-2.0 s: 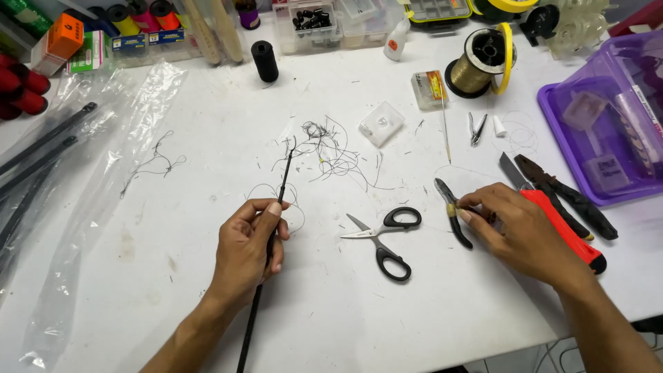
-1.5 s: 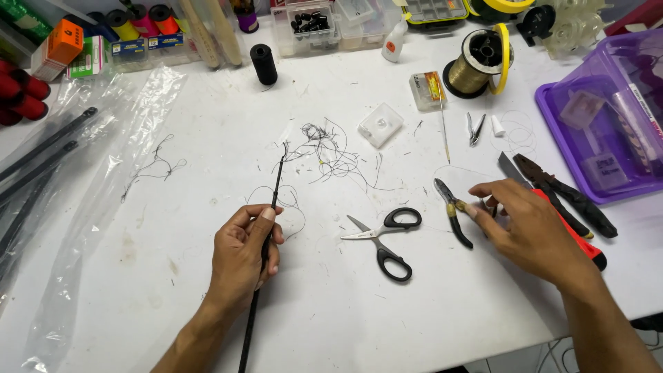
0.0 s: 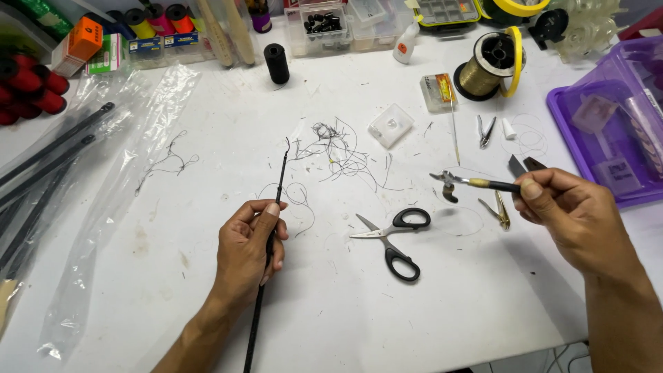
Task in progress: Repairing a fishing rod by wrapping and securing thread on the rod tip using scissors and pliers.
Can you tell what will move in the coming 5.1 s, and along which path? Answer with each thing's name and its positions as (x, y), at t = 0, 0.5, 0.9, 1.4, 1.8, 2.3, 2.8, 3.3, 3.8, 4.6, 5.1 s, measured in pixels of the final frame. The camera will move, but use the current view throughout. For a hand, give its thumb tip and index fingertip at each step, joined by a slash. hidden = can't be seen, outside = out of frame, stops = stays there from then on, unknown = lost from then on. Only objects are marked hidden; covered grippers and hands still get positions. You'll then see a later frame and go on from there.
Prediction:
black fishing rod with wooden handle: (267, 259) (239, 260) (231, 264) (277, 281) (290, 289) (309, 291) (313, 298) (328, 299) (326, 298) (343, 301) (348, 295)
small cutting pliers with black and yellow handles: (463, 184) (281, 182) (237, 196) (233, 200) stops
left hand: (273, 204)/(285, 210) (239, 200)/(258, 201) (232, 202)/(251, 201) (294, 209)/(306, 208) (313, 213)/(325, 211) (328, 211)/(335, 216) (332, 225)/(340, 229) (350, 241)/(367, 250) (346, 241)/(357, 248) (363, 262)/(372, 259) (366, 266)/(369, 261)
right hand: (525, 188)/(512, 187) (309, 202)/(307, 201) (261, 227)/(265, 219) (379, 207)/(392, 203) (390, 206)/(394, 208) (487, 179)/(488, 181) (447, 221)/(435, 165) (402, 228)/(386, 203) (405, 236)/(388, 233) (397, 250)/(360, 230) (398, 242)/(396, 251)

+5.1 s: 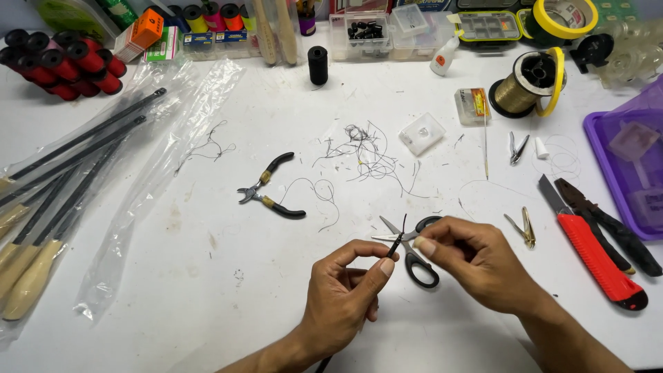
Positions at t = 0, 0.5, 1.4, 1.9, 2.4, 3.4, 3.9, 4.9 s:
black fishing rod with wooden handle: (369, 290) (382, 291) (378, 282) (370, 288) (368, 286) (367, 287) (366, 287) (381, 281)
left hand: (390, 264)/(392, 260) (405, 273)/(400, 264) (396, 264)/(395, 253) (388, 267)/(386, 246) (387, 266)/(383, 245) (384, 266)/(384, 241) (384, 267)/(386, 242) (393, 283)/(399, 255)
right hand: (422, 245)/(418, 254) (414, 244)/(410, 248) (466, 237)/(446, 201) (451, 282)/(459, 244) (439, 273)/(449, 244) (432, 277)/(437, 249) (435, 270)/(433, 244) (412, 269)/(409, 269)

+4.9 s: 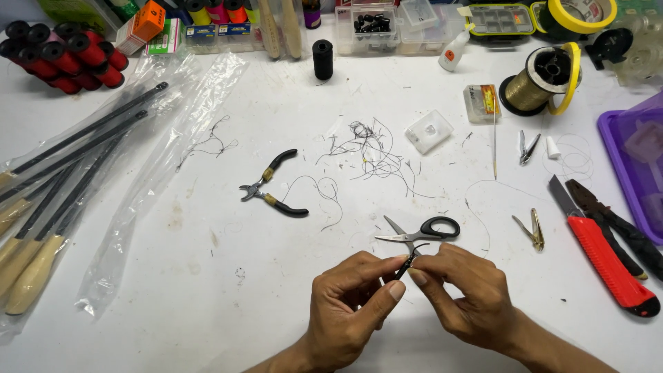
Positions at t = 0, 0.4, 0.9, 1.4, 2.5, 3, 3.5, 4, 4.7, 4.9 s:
black fishing rod with wooden handle: (385, 285) (382, 283) (383, 279) (366, 264) (363, 260) (363, 261) (370, 266) stops
long thin metal needle: (494, 149) (494, 149) (494, 149) (496, 141) (469, 150) (468, 149) (468, 192) (427, 265) stops
left hand: (398, 287)/(404, 259) (400, 284)/(400, 252) (400, 280)/(399, 250) (382, 263)/(381, 236) (378, 259)/(377, 232) (378, 262)/(378, 234) (382, 270)/(382, 242) stops
right hand: (417, 273)/(414, 273) (406, 287)/(403, 288) (402, 292)/(398, 290) (497, 149)/(510, 148) (477, 153)/(483, 156) (477, 154)/(483, 155) (504, 212)/(506, 217) (467, 276)/(473, 276) (464, 275)/(470, 273) (466, 274)/(472, 270)

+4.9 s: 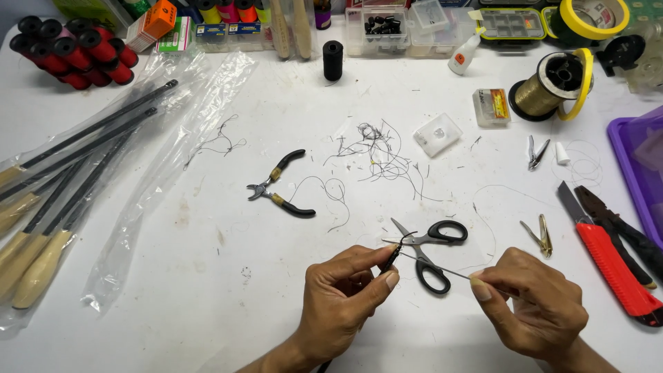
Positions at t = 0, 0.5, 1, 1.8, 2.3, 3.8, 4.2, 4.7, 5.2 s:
black fishing rod with wooden handle: (380, 271) (381, 271) (382, 273) (359, 292) (372, 265) (276, 292) stops
long thin metal needle: (438, 267) (438, 269) (488, 206) (502, 158) stops
gold nail clipper: (541, 236) (541, 236) (541, 236) (541, 236) (546, 232) (485, 237) (461, 244) stops
left hand: (393, 278)/(395, 248) (393, 279)/(395, 249) (393, 277)/(397, 248) (398, 273)/(406, 244) (402, 261)/(420, 241) (412, 268)/(422, 255) stops
right hand: (477, 280)/(483, 276) (473, 281)/(480, 277) (520, 228)/(526, 232) (506, 145)/(516, 159) (528, 231)/(542, 229) (493, 255)/(507, 195) (465, 271)/(472, 231) (460, 272)/(467, 234) (462, 272)/(468, 236)

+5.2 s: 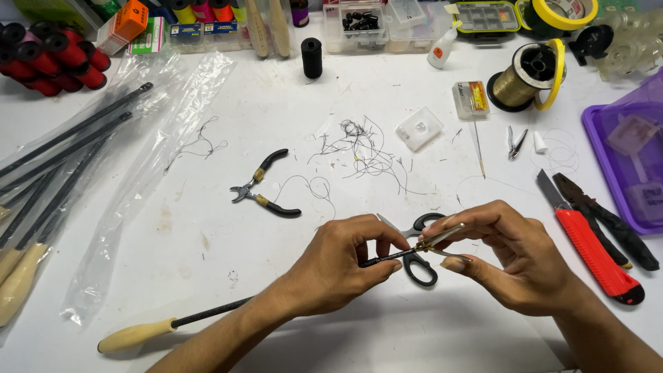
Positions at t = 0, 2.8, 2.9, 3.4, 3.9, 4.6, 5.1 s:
black fishing rod with wooden handle: (259, 297) (318, 245) (317, 246) (304, 300) (329, 309) (356, 284) (354, 280)
gold nail clipper: (439, 240) (523, 240) stops
left hand: (397, 265)/(406, 251) (344, 229)/(342, 220) (344, 230)/(342, 222) (353, 243)/(346, 245) (371, 257)/(366, 257) (378, 263)/(371, 264) (371, 265)/(364, 266)
right hand: (446, 265)/(450, 230) (625, 212)/(609, 195) (622, 214)/(604, 196) unknown

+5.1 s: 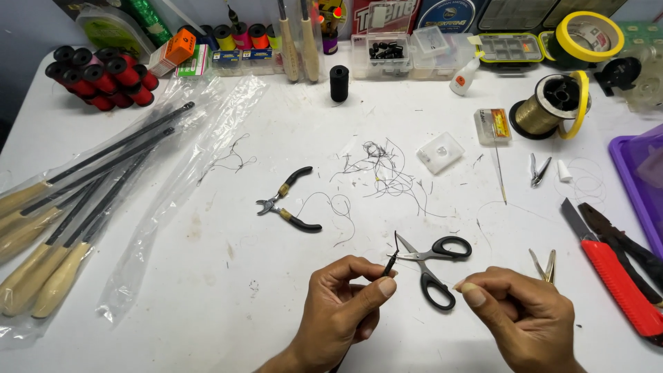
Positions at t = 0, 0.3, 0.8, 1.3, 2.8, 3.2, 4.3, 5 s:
black fishing rod with wooden handle: (373, 295) (375, 294) (376, 296) (375, 299) (380, 300) (385, 297) (384, 300) (388, 303)
left hand: (391, 282)/(384, 282) (391, 284)/(385, 282) (390, 287)/(388, 285) (386, 284)/(397, 288) (389, 285)/(403, 291) (399, 298)/(407, 293) (398, 294)/(405, 290) (398, 290)/(416, 295)

